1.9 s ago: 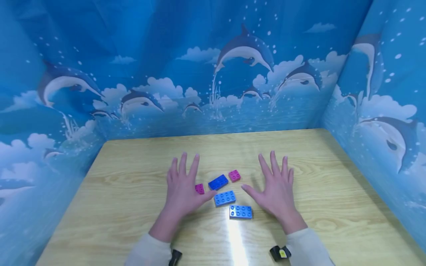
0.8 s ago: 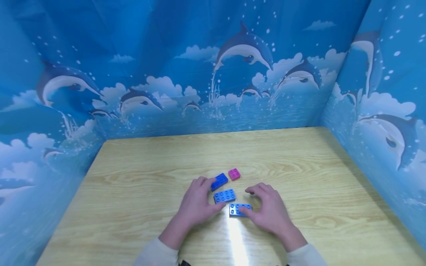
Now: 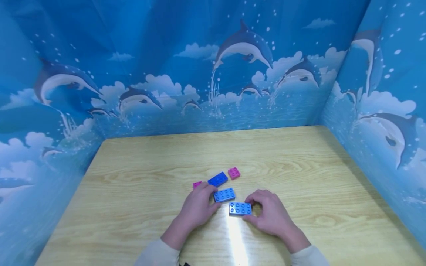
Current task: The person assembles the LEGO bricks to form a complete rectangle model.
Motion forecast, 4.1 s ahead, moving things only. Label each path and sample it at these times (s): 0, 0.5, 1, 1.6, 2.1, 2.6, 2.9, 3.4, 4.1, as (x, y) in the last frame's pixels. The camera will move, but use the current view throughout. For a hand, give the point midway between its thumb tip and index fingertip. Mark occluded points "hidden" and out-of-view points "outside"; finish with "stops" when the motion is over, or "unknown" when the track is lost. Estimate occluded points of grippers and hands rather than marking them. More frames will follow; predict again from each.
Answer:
light blue 2x4 brick: (240, 209) (244, 206) (245, 201) (243, 198) stops
left hand: (219, 198) (217, 198) (216, 199) (216, 199) (216, 199) (216, 197) (213, 187) stops
right hand: (244, 212) (248, 209) (249, 205) (247, 200) stops

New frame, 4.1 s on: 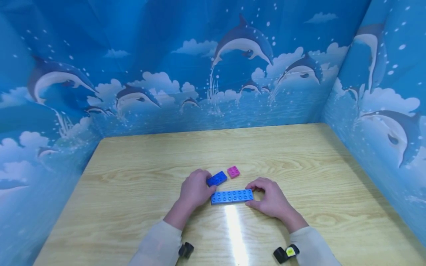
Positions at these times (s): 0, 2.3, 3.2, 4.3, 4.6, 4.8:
dark blue 2x4 brick: (217, 179) (232, 193) stops
left hand: (213, 184) (227, 195) stops

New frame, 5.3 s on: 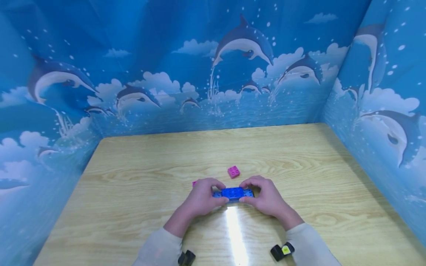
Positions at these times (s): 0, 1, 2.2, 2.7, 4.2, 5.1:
pink 2x2 brick: (234, 172) (234, 172) (234, 172) (234, 172) (239, 173) (248, 185)
right hand: (239, 193) (238, 195) (241, 177) (235, 171) (238, 173) (248, 186)

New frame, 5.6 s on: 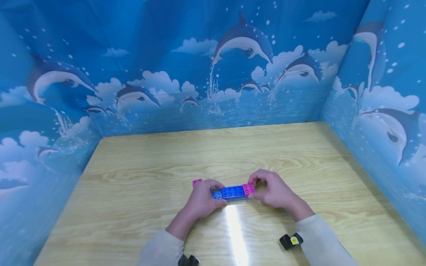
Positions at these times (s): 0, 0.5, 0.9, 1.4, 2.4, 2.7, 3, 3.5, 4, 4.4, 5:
pink 2x2 brick: (196, 182) (196, 182) (196, 182) (196, 182) (198, 184) (198, 184) (203, 183) (211, 188) (214, 190) stops
left hand: (225, 196) (225, 195) (225, 196) (225, 195) (199, 184) (199, 185) (204, 185) (212, 189) (216, 193) stops

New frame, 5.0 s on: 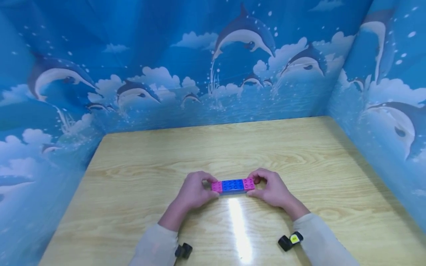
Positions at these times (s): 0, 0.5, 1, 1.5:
light blue 2x4 brick: (224, 194) (225, 192) (223, 188) (221, 185)
light blue 2x4 brick: (241, 192) (240, 191) (240, 187) (238, 183)
dark blue 2x4 brick: (233, 185) (232, 184) (230, 179) (229, 176)
pink 2x2 brick: (249, 184) (248, 182) (246, 178) (244, 175)
pink 2x2 brick: (216, 187) (216, 184) (215, 180) (213, 178)
left hand: (218, 190) (216, 186) (213, 182) (212, 181)
right hand: (247, 188) (247, 185) (247, 180) (246, 178)

